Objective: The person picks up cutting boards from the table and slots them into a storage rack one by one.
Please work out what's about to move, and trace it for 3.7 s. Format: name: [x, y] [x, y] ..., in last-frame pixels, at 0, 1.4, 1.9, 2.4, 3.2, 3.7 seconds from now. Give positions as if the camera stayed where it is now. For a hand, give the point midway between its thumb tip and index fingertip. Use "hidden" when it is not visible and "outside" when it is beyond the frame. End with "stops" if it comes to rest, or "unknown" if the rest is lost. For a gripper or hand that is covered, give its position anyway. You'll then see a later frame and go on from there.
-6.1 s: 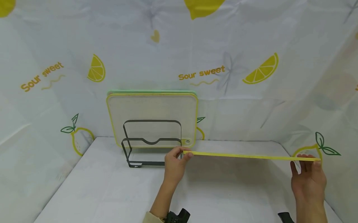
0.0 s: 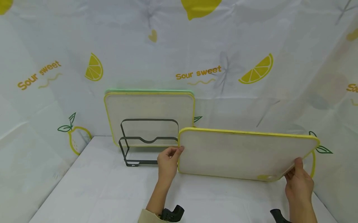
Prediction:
white cutting board with yellow rim: [239, 155] [237, 154] [238, 157] [224, 157] [197, 144] [181, 133]
left hand: [186, 150] [186, 151] [185, 151] [171, 149] [142, 140] [125, 130]

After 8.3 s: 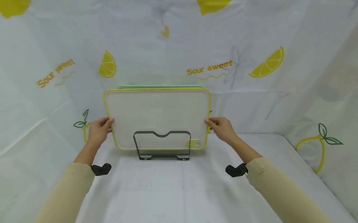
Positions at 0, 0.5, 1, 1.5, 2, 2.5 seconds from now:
white cutting board with yellow rim: [159, 120] [159, 120] [159, 120] [162, 121] [171, 121] [182, 120]
black wire storage rack: [163, 145] [163, 145] [163, 145] [166, 145] [174, 146] [184, 145]
green cutting board: [161, 86] [161, 86] [161, 86] [163, 87] [172, 86] [182, 86]
left hand: [116, 118] [116, 122] [117, 129] [119, 132] [129, 130] [138, 129]
right hand: [210, 121] [212, 128] [209, 130] [213, 131] [222, 131] [231, 132]

